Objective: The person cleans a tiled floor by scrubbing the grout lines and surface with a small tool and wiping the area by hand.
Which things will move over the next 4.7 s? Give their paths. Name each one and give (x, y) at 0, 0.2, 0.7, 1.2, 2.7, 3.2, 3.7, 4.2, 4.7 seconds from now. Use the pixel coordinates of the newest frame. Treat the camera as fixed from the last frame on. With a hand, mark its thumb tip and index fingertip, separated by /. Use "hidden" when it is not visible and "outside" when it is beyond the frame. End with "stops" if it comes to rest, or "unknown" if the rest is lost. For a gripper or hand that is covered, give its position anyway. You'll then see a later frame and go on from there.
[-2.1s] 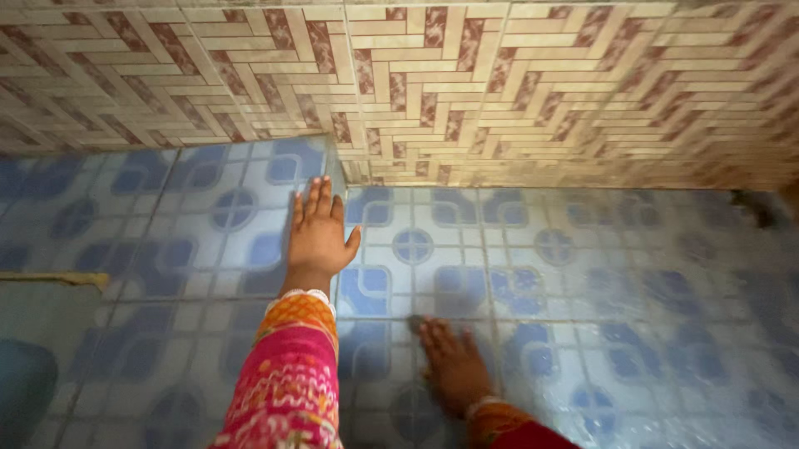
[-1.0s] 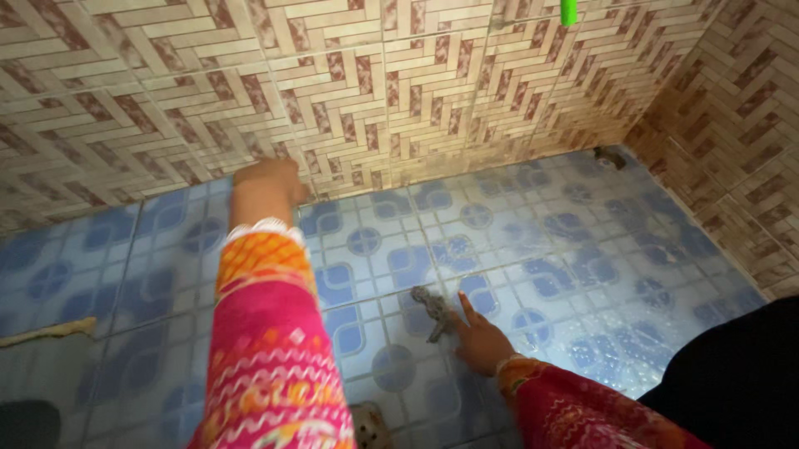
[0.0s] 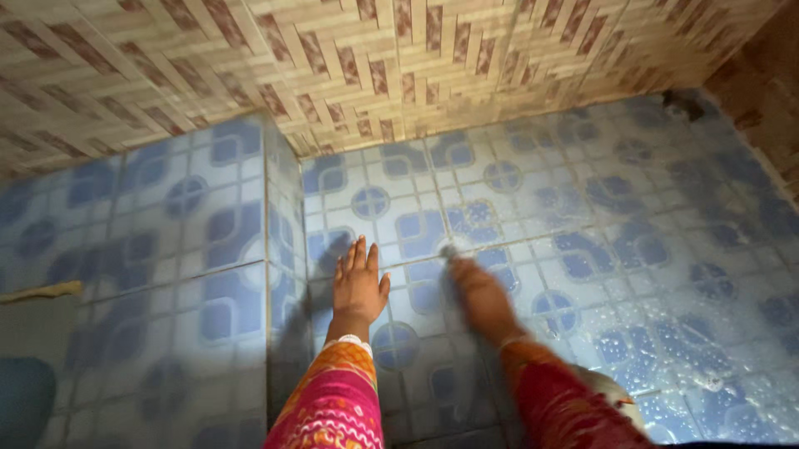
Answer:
gray steel wool scrubber: (449, 253) (544, 233) (410, 231) (566, 297) (649, 312) (571, 276) (555, 293) (563, 311) (554, 340)
left hand: (385, 275)/(372, 243) (398, 289)/(376, 244) (409, 306)/(388, 241) (519, 252)/(500, 218) (643, 342)/(632, 327) (555, 293)/(544, 287) (534, 299)/(531, 299) (547, 324)/(555, 295) (537, 354)/(539, 344)
right hand: (467, 285)/(453, 267) (544, 252)/(548, 233) (431, 262)/(422, 233) (569, 309)/(585, 291) (680, 333)/(660, 304) (607, 294)/(597, 272) (577, 304)/(579, 287) (590, 317)/(605, 299) (565, 351)/(555, 346)

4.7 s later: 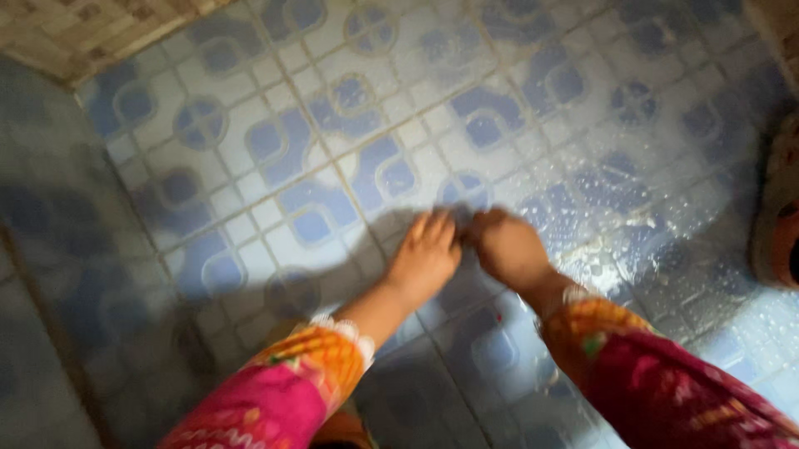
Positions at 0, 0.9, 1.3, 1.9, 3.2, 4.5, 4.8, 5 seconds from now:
gray steel wool scrubber: (464, 234) (437, 106) (466, 174) (478, 247) (382, 220) (437, 224) (465, 316) (460, 310)
left hand: (449, 256)/(451, 243) (426, 129)/(426, 124) (448, 209)/(447, 198) (458, 260)/(458, 259) (357, 223)/(359, 218) (412, 233)/(418, 227) (440, 318)/(443, 316) (439, 317)/(440, 316)
right hand: (477, 245)/(465, 241) (447, 120)/(436, 108) (471, 195)/(465, 175) (493, 270)/(479, 259) (417, 232)/(400, 224) (466, 237)/(452, 233) (486, 332)/(482, 316) (471, 337)/(460, 321)

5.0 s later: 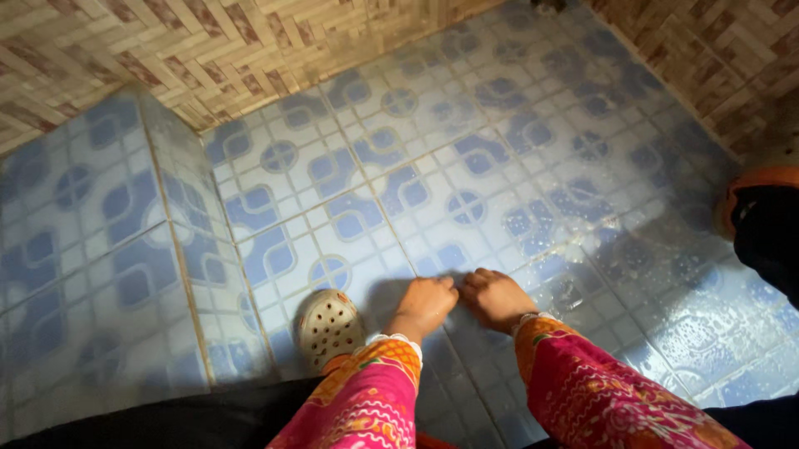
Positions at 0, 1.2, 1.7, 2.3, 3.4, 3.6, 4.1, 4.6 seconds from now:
gray steel wool scrubber: (461, 288) (447, 136) (493, 249) (424, 267) (386, 179) (408, 217) (462, 280) (457, 226)
left hand: (445, 299)/(446, 299) (433, 138)/(434, 141) (479, 257)/(479, 258) (409, 277)/(412, 273) (373, 187)/(376, 186) (397, 224)/(399, 224) (447, 287)/(448, 289) (441, 234)/(443, 233)
right hand: (469, 304)/(460, 292) (459, 140)/(457, 139) (507, 259)/(492, 249) (439, 275)/(427, 269) (400, 183)/(396, 179) (421, 220)/(410, 215) (476, 288)/(462, 280) (470, 233)/(459, 227)

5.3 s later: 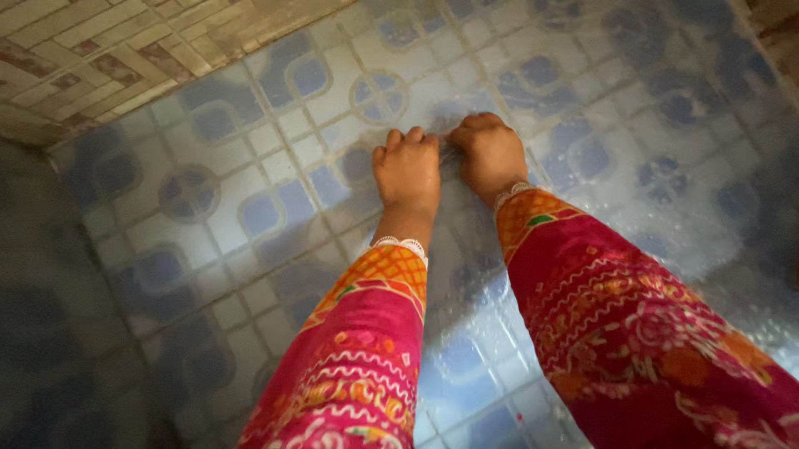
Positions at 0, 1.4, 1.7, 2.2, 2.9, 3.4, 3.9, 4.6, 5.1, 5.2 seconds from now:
gray steel wool scrubber: (444, 143) (362, 361) (310, 334) (189, 203) hidden hidden (146, 316) (147, 361) (120, 346) (113, 343)
left hand: (428, 150)/(428, 150) (162, 416)/(172, 378) (137, 370)/(131, 309) outside outside outside outside outside outside outside
right hand: (466, 153)/(455, 145) (389, 407)/(373, 364) (353, 372)/(314, 334) (200, 247)/(188, 204) (310, 167)/(306, 127) (182, 407)/(138, 389) (159, 330)/(145, 321) (166, 386)/(153, 371) (35, 309)/(39, 291) (93, 333)/(76, 336)

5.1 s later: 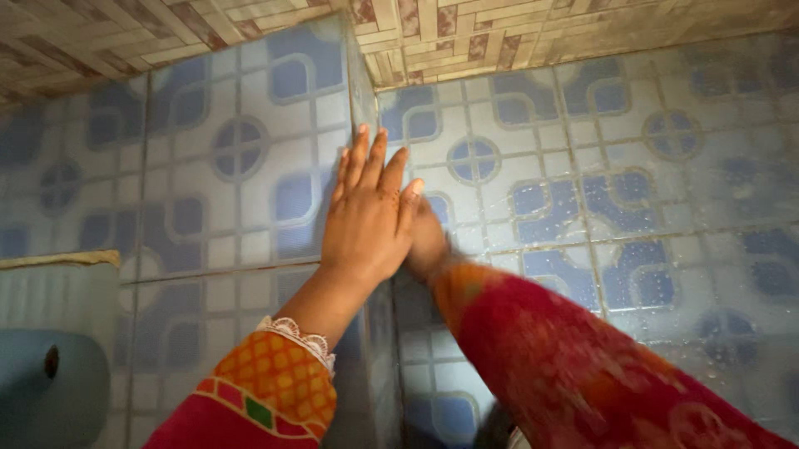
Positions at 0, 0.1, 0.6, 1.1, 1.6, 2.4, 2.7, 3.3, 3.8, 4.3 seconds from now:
gray steel wool scrubber: (404, 263) (406, 259) (394, 204) (402, 315) (393, 195) (367, 286) (378, 199) (369, 164) (382, 295) (386, 317)
left hand: (418, 185)/(402, 149) (418, 181)/(401, 145) (397, 168)/(382, 131) (405, 169)/(389, 137) (402, 165)/(388, 135) (362, 167)/(370, 129) (356, 163)/(366, 124) (356, 161)/(361, 123) (362, 161)/(371, 130) (357, 161)/(366, 130)
right hand: (377, 209)/(371, 197) (398, 245)/(380, 242) (395, 226)/(386, 210) (403, 335)/(399, 323) (395, 216)/(385, 198) (368, 291)/(371, 277) (381, 217)/(382, 204) (375, 173)/(369, 158) (391, 297)/(391, 305) (400, 332)/(398, 324)

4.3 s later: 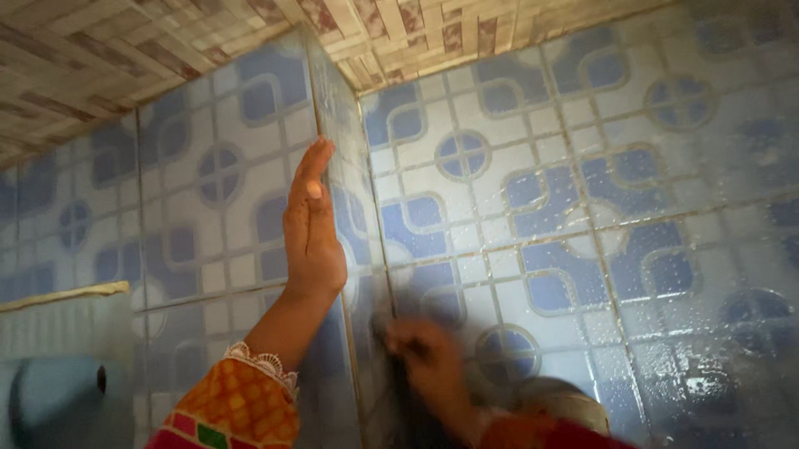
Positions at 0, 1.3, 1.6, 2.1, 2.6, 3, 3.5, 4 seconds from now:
gray steel wool scrubber: (382, 329) (387, 209) (402, 359) (647, 212) (452, 303) (653, 245) (389, 316) (379, 284)
left hand: (313, 186)/(328, 149) (332, 182)/(334, 151) (394, 202)/(371, 155) (411, 215)/(390, 168) (429, 247)/(415, 194) (417, 273)/(404, 224) (387, 274)/(394, 221) (366, 267)/(384, 213)
right hand: (398, 343)/(394, 335) (399, 223)/(386, 211) (416, 370)/(399, 366) (654, 229)/(639, 212) (467, 327)/(456, 309) (662, 266)/(660, 257) (390, 340)/(390, 323) (376, 284)/(373, 278)

